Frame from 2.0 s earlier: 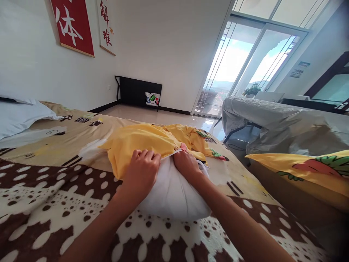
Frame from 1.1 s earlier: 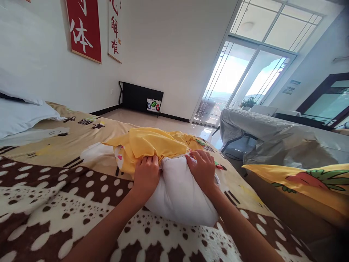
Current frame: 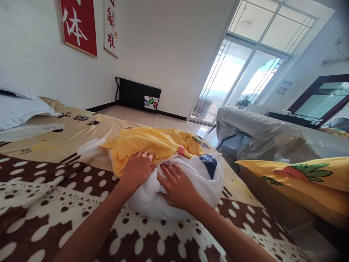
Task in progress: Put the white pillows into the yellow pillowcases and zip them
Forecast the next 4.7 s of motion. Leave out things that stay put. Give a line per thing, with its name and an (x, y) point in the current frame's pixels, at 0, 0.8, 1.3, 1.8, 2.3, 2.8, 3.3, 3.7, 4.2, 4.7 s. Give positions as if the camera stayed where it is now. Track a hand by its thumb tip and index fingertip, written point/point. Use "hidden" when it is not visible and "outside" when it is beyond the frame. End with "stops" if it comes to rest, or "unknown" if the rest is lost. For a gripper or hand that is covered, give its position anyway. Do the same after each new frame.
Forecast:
white pillow: (177, 186) (188, 181) (186, 180) (188, 176) (203, 172) (194, 173) (189, 168) (181, 178) (161, 181) (132, 187)
yellow rabbit-print pillowcase: (145, 144) (155, 140) (159, 137) (157, 137) (166, 140) (158, 141) (143, 146) (139, 140) (136, 143) (137, 135)
left hand: (154, 164)/(153, 158) (161, 163)/(165, 160) (159, 161)/(157, 153) (155, 162)/(157, 156) (167, 169)/(168, 171) (161, 167)/(163, 169) (162, 161)/(161, 168) (159, 153)/(160, 158) (155, 165)/(154, 171) (137, 155)/(141, 135)
right hand: (161, 192)/(158, 177) (181, 162)/(181, 160) (188, 167)/(191, 157) (164, 178)/(164, 162) (175, 161)/(175, 157) (185, 186)/(194, 169) (153, 191)/(149, 182) (147, 209)/(141, 193) unknown

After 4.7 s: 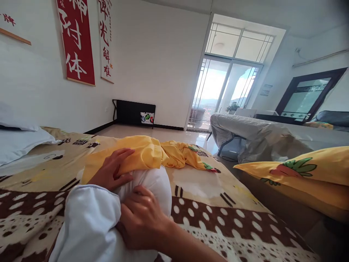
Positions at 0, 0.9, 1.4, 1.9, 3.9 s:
white pillow: (128, 204) (143, 201) (142, 203) hidden (188, 169)
yellow rabbit-print pillowcase: (131, 154) (130, 157) (131, 158) (138, 165) (202, 96)
left hand: (132, 173)/(135, 153) (132, 176)/(137, 171) (152, 162)/(146, 166) (160, 176)/(159, 180) (223, 81)/(221, 89)
right hand: (115, 219)/(123, 221) (123, 242)/(132, 244) (154, 184)/(151, 184) unknown

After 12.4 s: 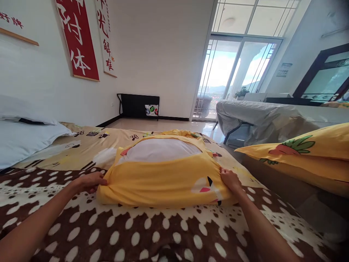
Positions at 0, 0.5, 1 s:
white pillow: (162, 153) (160, 134) (166, 147)
yellow rabbit-print pillowcase: (164, 177) (161, 156) (167, 175)
right hand: (221, 169)/(220, 174) (194, 167)/(191, 164) (223, 168)/(222, 165)

